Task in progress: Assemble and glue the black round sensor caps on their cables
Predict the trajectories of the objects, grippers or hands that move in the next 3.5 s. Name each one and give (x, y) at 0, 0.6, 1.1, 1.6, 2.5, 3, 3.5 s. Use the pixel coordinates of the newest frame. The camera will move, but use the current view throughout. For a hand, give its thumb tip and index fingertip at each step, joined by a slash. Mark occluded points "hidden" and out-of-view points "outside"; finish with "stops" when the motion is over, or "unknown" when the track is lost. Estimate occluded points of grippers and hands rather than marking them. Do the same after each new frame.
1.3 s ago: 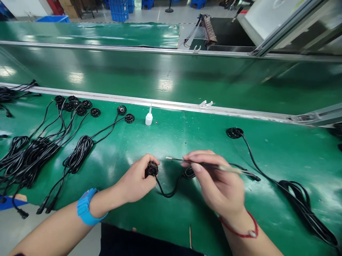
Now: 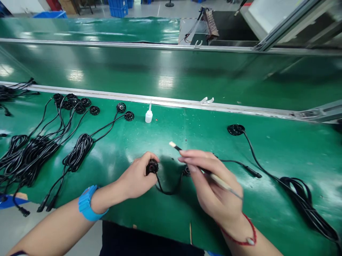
thin black brush tool: (203, 170) (159, 139) stops
black cable with round sensor cap: (187, 171) (210, 159) (216, 158) (221, 156) (216, 153) (206, 175) (308, 240)
left hand: (151, 175)/(158, 165) (152, 180)/(160, 166) (151, 180)/(158, 164) (149, 171)/(158, 160) (149, 160)/(153, 152) (148, 154)/(149, 146) (159, 146)/(157, 141)
right hand: (190, 168)/(182, 163) (179, 168)/(162, 160) (181, 167)/(165, 163) (180, 167)/(166, 164) (181, 164)/(167, 162) (206, 151)/(194, 136) (229, 189)/(223, 182)

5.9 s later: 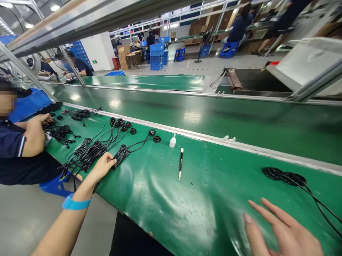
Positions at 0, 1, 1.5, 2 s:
black cable with round sensor cap: (121, 156) (227, 231) (309, 255) outside
left hand: (116, 159)/(113, 160) (153, 179)/(155, 160) (160, 180)/(165, 174) unknown
right hand: (240, 215)/(238, 202) (219, 238)/(203, 210) (297, 230)/(276, 206) outside

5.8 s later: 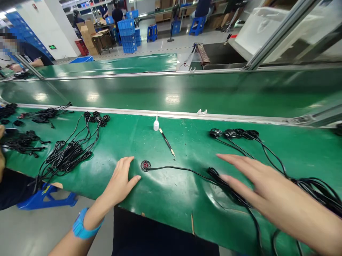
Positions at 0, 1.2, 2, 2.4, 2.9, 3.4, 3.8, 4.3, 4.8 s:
black cable with round sensor cap: (224, 185) (226, 182) (237, 180) (240, 182) (242, 181) (238, 182) (242, 184) stops
left hand: (137, 175)/(135, 159) (155, 161)/(156, 150) (157, 157)/(164, 155) (161, 167)/(165, 157) (161, 163)/(163, 151) (161, 167)/(163, 156) (161, 166)/(164, 157) stops
right hand: (219, 171)/(213, 156) (160, 158)/(159, 163) (170, 166)/(161, 160) (168, 169)/(162, 165) (170, 165)/(166, 163) (168, 165)/(168, 170) (168, 167)/(169, 170) (169, 166)/(170, 168) (170, 164)/(165, 163)

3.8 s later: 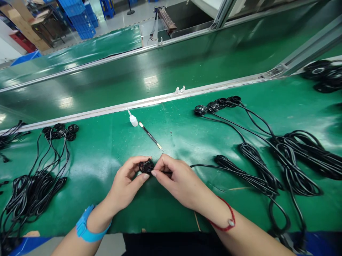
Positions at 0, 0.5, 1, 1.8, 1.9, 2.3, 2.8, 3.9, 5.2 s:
black cable with round sensor cap: (239, 173) (241, 174) (240, 175) (238, 175) (237, 176) (236, 175) (238, 175) (238, 174) (230, 177)
left hand: (148, 173)/(148, 160) (149, 175)/(148, 162) (148, 174)/(146, 161) (147, 175)/(144, 161) (147, 175)/(143, 161) (147, 175)/(144, 161) (147, 175)/(144, 162) (147, 174)/(144, 161) (142, 165)/(144, 155)
right hand: (155, 171)/(157, 176) (156, 169)/(157, 173) (155, 169)/(149, 171) (154, 170)/(146, 169) (154, 170)/(146, 170) (155, 171)/(151, 170) (153, 171)/(147, 171) (155, 168)/(150, 169) (154, 172)/(151, 174)

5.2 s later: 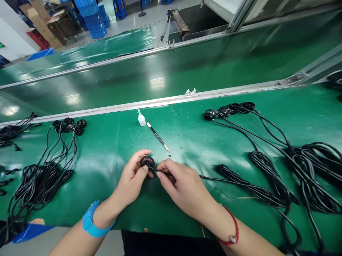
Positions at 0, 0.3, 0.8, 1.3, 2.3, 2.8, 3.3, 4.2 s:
black cable with round sensor cap: (243, 184) (240, 181) (237, 180) (236, 180) (234, 179) (235, 181) (234, 184) (223, 183)
left hand: (148, 164)/(151, 154) (155, 172)/(156, 155) (153, 176)/(161, 161) (153, 174)/(159, 160) (153, 175)/(159, 161) (150, 172)/(155, 166) (151, 179)/(155, 174) (149, 177)/(155, 175)
right hand: (161, 172)/(158, 174) (165, 169)/(158, 169) (164, 171)/(163, 177) (164, 173)/(160, 171) (164, 171)/(162, 177) (160, 178)/(161, 182) (158, 181)/(164, 194) (153, 179)/(165, 188)

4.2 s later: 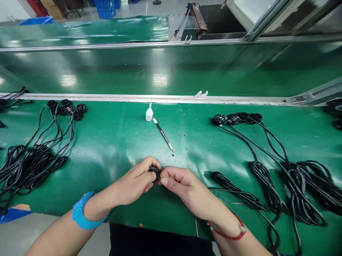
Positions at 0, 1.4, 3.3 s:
black cable with round sensor cap: (235, 191) (216, 198) (177, 184)
left hand: (154, 174)/(159, 172) (153, 162)/(153, 158) (147, 160)/(151, 157)
right hand: (159, 177)/(169, 188) (158, 126)/(158, 115) unknown

